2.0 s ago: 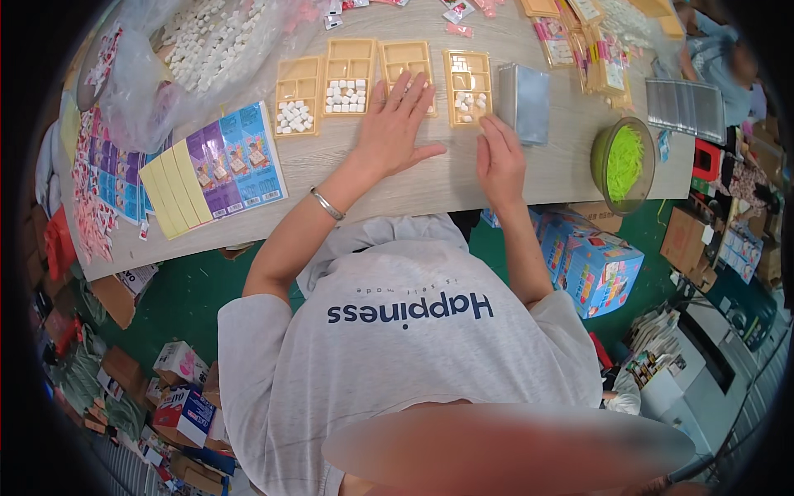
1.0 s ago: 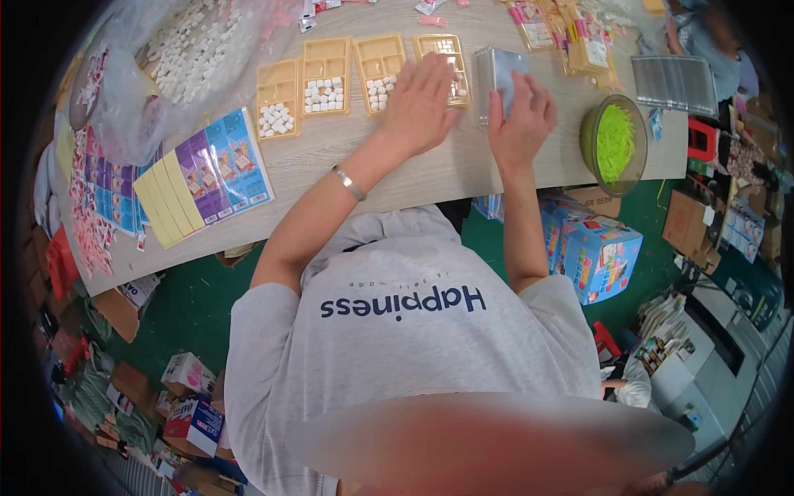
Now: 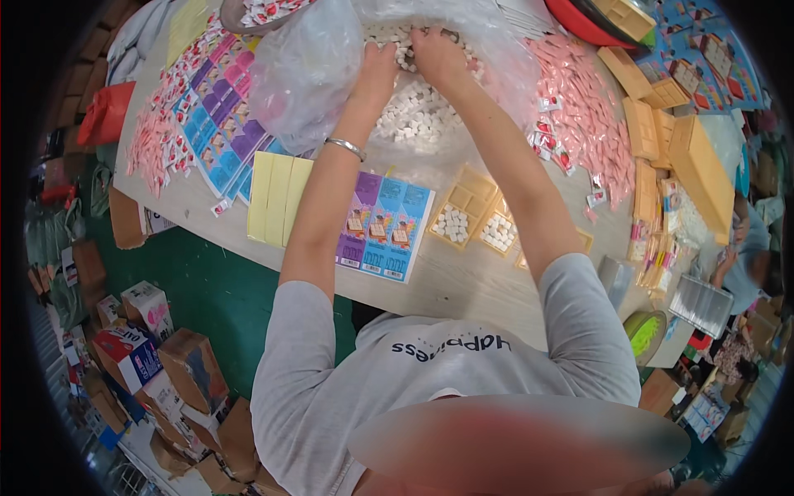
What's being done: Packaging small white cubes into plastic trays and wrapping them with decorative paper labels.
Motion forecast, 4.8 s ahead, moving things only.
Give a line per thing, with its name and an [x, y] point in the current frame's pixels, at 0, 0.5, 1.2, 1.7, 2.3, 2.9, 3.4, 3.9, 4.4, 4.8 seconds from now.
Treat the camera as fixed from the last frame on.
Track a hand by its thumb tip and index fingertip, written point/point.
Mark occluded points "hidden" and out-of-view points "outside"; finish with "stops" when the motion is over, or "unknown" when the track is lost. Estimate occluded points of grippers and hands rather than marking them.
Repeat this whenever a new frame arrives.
handful of white cubes: hidden [370, 52] [554, 248] [538, 246] [530, 243] [510, 229] [486, 233] [461, 236] [431, 210] [419, 210]
handful of white cubes: hidden [404, 47] [581, 260] [568, 266] [560, 271] [571, 268] [580, 267] stops
left hand: [397, 62]/[390, 43] [385, 60]/[375, 51] [564, 255]/[562, 246] [544, 256]/[548, 241] [533, 252]/[540, 239] [524, 236]/[527, 225] [499, 264]/[502, 253] [480, 240]/[475, 231] [446, 213]/[440, 205] [442, 216]/[437, 207]
right hand: [417, 45]/[419, 33] [400, 55]/[400, 46] [571, 256]/[569, 251] [566, 273]/[571, 261] [566, 270]/[569, 263] [561, 238]/[568, 235] [543, 266]/[545, 256] [532, 257]/[539, 245] [509, 224]/[513, 219] [465, 220]/[467, 213]

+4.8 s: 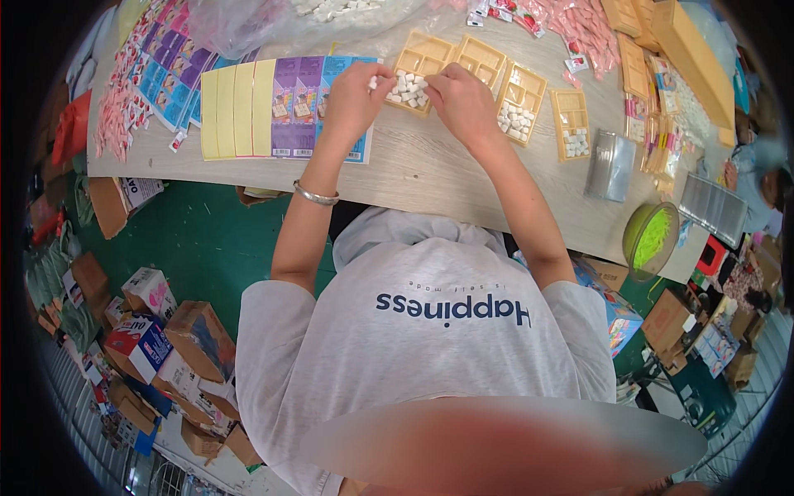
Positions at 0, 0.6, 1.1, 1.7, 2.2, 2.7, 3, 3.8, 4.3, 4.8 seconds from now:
yellow plastic tray: [571, 124] [571, 124] [571, 124] [571, 124] [571, 124] [571, 122] [556, 137] stops
handful of white cubes: [375, 83] [382, 74] [388, 67] [374, 103] [376, 100] hidden hidden [457, 139] [502, 121] [486, 114]
handful of white cubes: [576, 144] [576, 144] [576, 144] [576, 144] [576, 144] [577, 140] [549, 153] [551, 147] stops
left hand: [402, 84]/[395, 77] [421, 97]/[416, 90] [408, 70]/[402, 63] [397, 102]/[393, 92] [401, 98]/[394, 92] [567, 145]/[562, 134] [549, 146]/[553, 133] [457, 110]/[477, 123] [508, 126]/[506, 118] [515, 128]/[510, 120]
right hand: [429, 88]/[431, 81] [509, 105]/[510, 95] [517, 99]/[518, 90] [420, 103]/[427, 102] [450, 109]/[450, 106] [584, 139]/[588, 129] [560, 161]/[565, 156] [524, 157]/[530, 143] [520, 126]/[521, 120] [526, 126]/[528, 121]

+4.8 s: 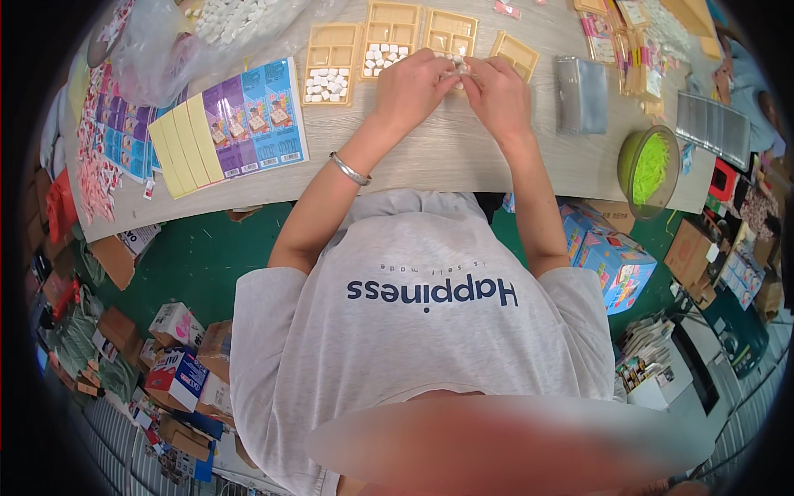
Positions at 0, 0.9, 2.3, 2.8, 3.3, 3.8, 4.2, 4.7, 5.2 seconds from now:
handful of white cubes: [416, 73] [369, 72] hidden hidden hidden hidden hidden hidden hidden
pink candy packet: hidden hidden hidden hidden hidden hidden hidden [457, 13] [456, 32]
left hand: [454, 78]/[447, 71] [346, 51]/[381, 45] [389, 67]/[390, 51] [400, 79]/[395, 51] outside outside outside outside [309, 31]/[314, 27]
right hand: [467, 73]/[467, 68] [375, 78]/[370, 66] [471, 27]/[480, 40] [465, 46]/[468, 44] outside outside outside [482, 7]/[480, 4] outside

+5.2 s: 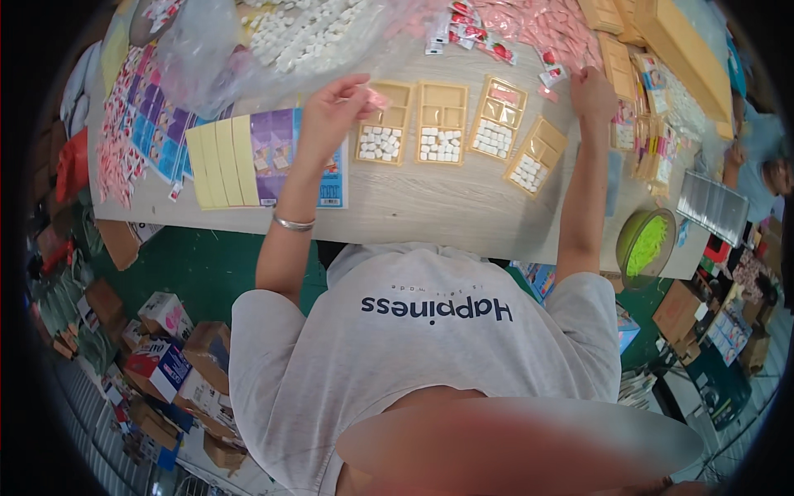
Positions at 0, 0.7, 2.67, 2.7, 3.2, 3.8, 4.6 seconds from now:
pink candy packet: [376, 99] hidden [389, 109] stops
pink candy packet: [578, 72] [443, 93] [439, 98] stops
small green plastic stick: hidden hidden [652, 247] [651, 249] [632, 224] [550, 150] hidden
left hand: [367, 87]/[370, 81] [425, 133]/[410, 86] [582, 194]/[602, 159] [593, 197]/[611, 163] [625, 230]/[616, 225] [498, 129]/[501, 130] [445, 100]/[441, 93]
right hand: [575, 70]/[583, 72] [457, 93]/[458, 88] [651, 243]/[651, 244] [654, 246]/[653, 247] [641, 227]/[640, 216] [549, 156]/[550, 142] [543, 131]/[552, 113]

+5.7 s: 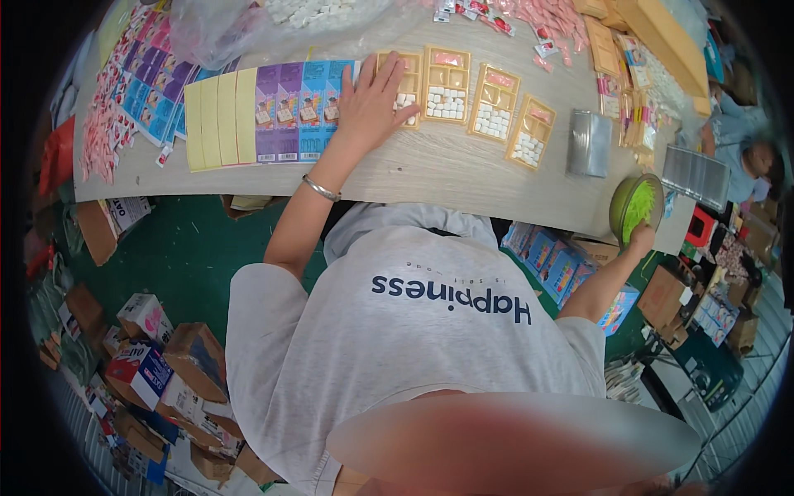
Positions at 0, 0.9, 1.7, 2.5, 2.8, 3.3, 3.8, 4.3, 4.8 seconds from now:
small green plastic stick: [643, 221] [610, 159] [405, 55] hidden hidden hidden hidden hidden hidden
strawberry sachet: hidden hidden hidden [520, 32] [505, 86] stops
strawberry sachet: hidden hidden hidden [453, 3] [456, 6] [444, 9] [409, 68] stops
strawberry sachet: hidden hidden hidden hidden hidden [480, 14] [458, 55] stops
strawberry sachet: hidden hidden hidden hidden hidden hidden hidden [493, 11] [547, 116]
left hand: [420, 104]/[408, 60] [606, 166]/[612, 158] [405, 57]/[402, 57] [452, 23]/[441, 18] [450, 16]/[439, 15] [433, 19]/[425, 17] [397, 62]/[399, 58] [436, 106]/[424, 56] [515, 123]/[514, 74]
right hand: [648, 226]/[647, 233] [621, 173]/[605, 177] [658, 214]/[657, 219] [524, 37]/[527, 34] [519, 89]/[520, 88] [496, 11]/[500, 12] [466, 66]/[460, 59] [504, 18]/[510, 18] [555, 114]/[555, 110]

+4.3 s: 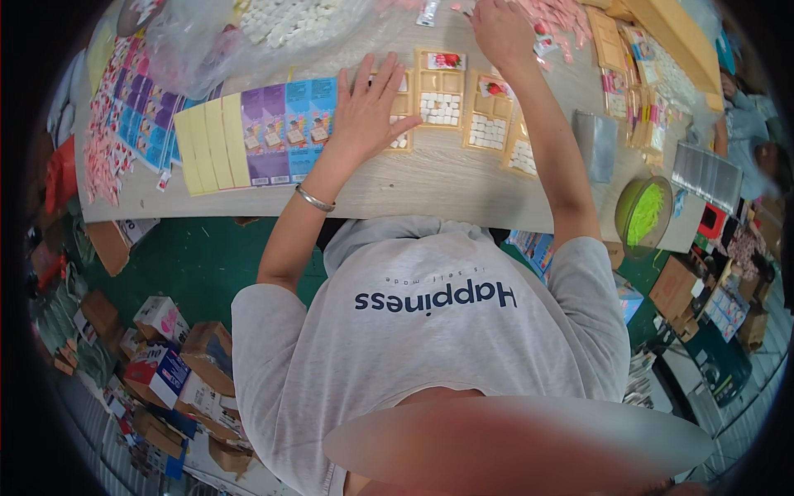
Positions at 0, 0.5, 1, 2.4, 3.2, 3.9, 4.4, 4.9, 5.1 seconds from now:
strawberry sachet: [468, 7] [538, 116] [538, 115] hidden [532, 124] stops
purple paper label: [256, 138] [256, 138] [256, 138] [256, 138] [256, 138] [268, 153] [471, 223] [601, 144] [595, 137]
left hand: [416, 119]/[399, 68] [501, 129]/[497, 77] [493, 97]/[495, 88] [404, 87]/[361, 44] [229, 111]/[229, 111] [239, 106]/[242, 108] [357, 124]/[368, 68] [596, 147]/[582, 144] [592, 140]/[575, 134]
right hand: [481, 14]/[488, 13] [544, 113]/[545, 108] [546, 114]/[544, 108] [462, 89]/[480, 50] [257, 117]/[249, 103] [258, 118]/[245, 114] [501, 219]/[508, 207] [626, 154]/[640, 145] [618, 139]/[632, 134]

